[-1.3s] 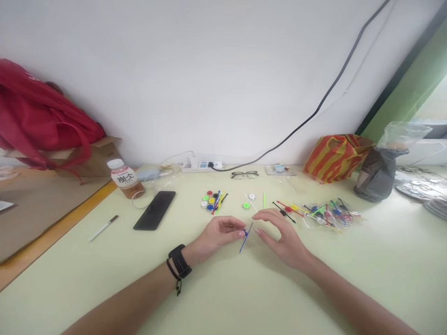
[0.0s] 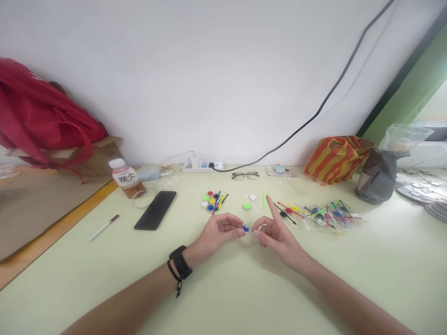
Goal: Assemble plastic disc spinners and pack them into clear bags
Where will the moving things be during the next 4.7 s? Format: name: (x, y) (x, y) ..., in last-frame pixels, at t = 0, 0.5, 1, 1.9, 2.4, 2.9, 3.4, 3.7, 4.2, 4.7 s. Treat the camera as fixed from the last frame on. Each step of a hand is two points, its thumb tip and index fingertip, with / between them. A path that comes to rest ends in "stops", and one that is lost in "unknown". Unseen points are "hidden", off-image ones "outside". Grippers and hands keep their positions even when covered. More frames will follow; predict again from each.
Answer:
right hand: (256, 233)/(256, 206) (254, 237)/(252, 231) (259, 237)/(261, 206) (255, 241)/(250, 229) (257, 235)/(257, 234) (254, 245)/(245, 226) (258, 244)/(256, 224) (255, 242)/(264, 249) (255, 242)/(251, 220) (254, 242)/(259, 248)

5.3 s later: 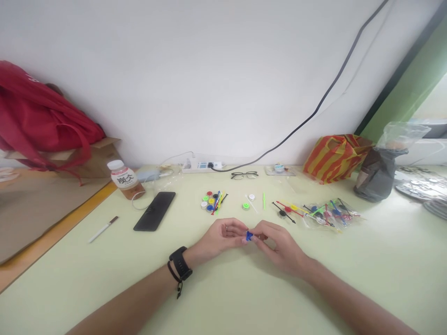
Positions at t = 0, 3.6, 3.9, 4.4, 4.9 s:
blue disc spinner: (249, 236) (284, 213) stops
green plastic disc: (245, 206) (245, 206) (244, 211) (241, 222) (248, 232)
green plastic pointer stick: (263, 200) (253, 236) (252, 232) (244, 239) (244, 234)
right hand: (256, 238)/(250, 239) (258, 234)/(254, 234) (260, 229)/(257, 234) (256, 241)/(253, 247) (257, 234)/(248, 233)

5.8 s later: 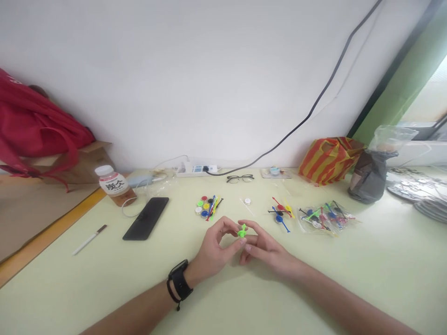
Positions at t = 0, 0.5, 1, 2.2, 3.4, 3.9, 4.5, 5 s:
green plastic disc: (242, 234) (238, 240) (245, 244) (245, 238) (245, 236) (250, 233) (273, 220) (272, 218)
green plastic pointer stick: (244, 230) (243, 239) (247, 244) (247, 239) (247, 237) (252, 234) (275, 224) (274, 219)
left hand: (244, 240)/(239, 234) (240, 244)/(243, 242) (247, 248)/(247, 246) (244, 242)/(241, 235) stops
right hand: (245, 246)/(238, 228) (250, 236)/(249, 238) (252, 232)/(250, 230) (249, 246)/(249, 244) (250, 242)/(253, 243) (256, 238)/(256, 240) (273, 223)/(267, 222) (253, 241)/(248, 222)

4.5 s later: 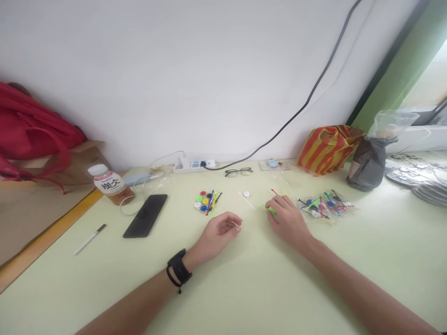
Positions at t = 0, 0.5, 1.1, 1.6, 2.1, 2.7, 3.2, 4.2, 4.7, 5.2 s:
white plastic disc: (247, 194) (247, 194) (247, 194) (247, 194) (247, 194) (247, 194) (247, 194) (239, 226) (235, 223) (238, 228)
white plastic pointer stick: (247, 201) (247, 201) (243, 227) (242, 224) (243, 223) (242, 210) (251, 204) (249, 225) (245, 222) (232, 233)
left hand: (242, 228)/(242, 226) (239, 227)/(241, 226) (232, 225)/(234, 231) (231, 225)/(233, 228) (230, 225)/(231, 229) (240, 230)/(240, 234) (240, 237)/(245, 231) (237, 229)/(241, 221) (236, 225)/(237, 223) (241, 234)/(245, 228)
right hand: (272, 214)/(266, 214) (252, 232)/(247, 215) (257, 227)/(253, 232) (260, 227)/(252, 227) (258, 225)/(253, 224) (246, 240)/(237, 222) (253, 222)/(249, 210) (255, 217)/(264, 233) (255, 217)/(258, 226) (248, 230)/(242, 235)

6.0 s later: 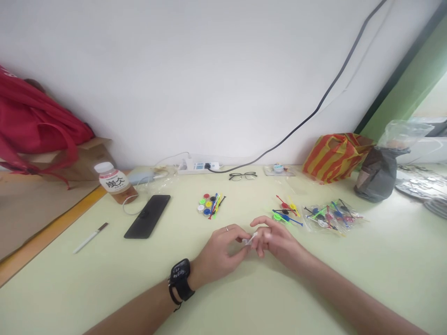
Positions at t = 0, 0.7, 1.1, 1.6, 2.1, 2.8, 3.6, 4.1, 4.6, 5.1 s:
green plastic disc: (277, 217) (277, 217) (277, 217) (277, 217) (277, 217) (277, 217) (277, 217) (271, 226) (264, 235) (259, 244)
green plastic pointer stick: (279, 218) (279, 218) (279, 218) (279, 218) (279, 218) (279, 218) (279, 218) (270, 226) (261, 235) (257, 250)
white plastic disc: (247, 242) (245, 239) (247, 240) (248, 233) (248, 233) (247, 233) (248, 236) (243, 226) (230, 217) (242, 228)
white plastic pointer stick: (250, 240) (249, 239) (246, 244) (250, 242) (252, 241) (249, 234) (250, 240) (245, 228) (231, 217) (240, 231)
bunch of red, yellow and black spinners: (286, 208) (286, 208) (286, 208) (286, 208) (286, 208) (286, 208) (286, 208) (285, 210) (259, 220) (252, 231)
left hand: (249, 247)/(253, 245) (245, 242)/(247, 239) (251, 250)/(253, 239) (249, 240)/(247, 233) (249, 241)/(246, 234) (248, 238)/(245, 232) (249, 240)/(246, 234) (242, 226)/(243, 221) (237, 221)/(231, 215) (242, 232)/(244, 218)
right hand: (263, 233)/(254, 230) (258, 232)/(254, 230) (258, 231)/(254, 231) (265, 231)/(258, 216) (260, 236)/(269, 246) (260, 234)/(270, 199) (257, 241)/(259, 241) (275, 215)/(274, 202) (261, 243)/(250, 230) (256, 250)/(249, 218)

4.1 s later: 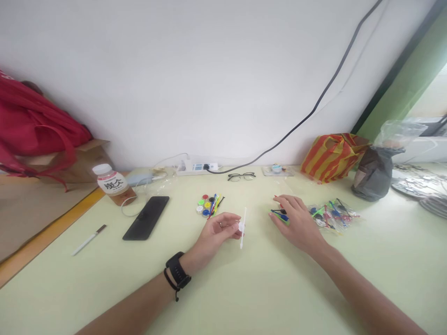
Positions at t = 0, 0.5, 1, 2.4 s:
blue disc spinner: (284, 217) hidden hidden (258, 243)
green plastic disc: (269, 225) (263, 234) (258, 243) (251, 250)
green plastic pointer stick: (268, 226) (259, 234) (256, 250) (249, 250)
white plastic disc: (241, 226) (228, 217) (241, 228) (232, 236)
white plastic pointer stick: (243, 228) (230, 217) (239, 231) (229, 238)
bunch of red, yellow and black spinners: (283, 209) (258, 220) (251, 231) (247, 237)
left hand: (240, 226)/(242, 221) (236, 221)/(230, 215) (241, 232)/(243, 217) (228, 210)/(229, 203)
right hand: (274, 215)/(272, 202) (260, 242)/(249, 230) (254, 249)/(248, 218) (318, 169)/(313, 171)

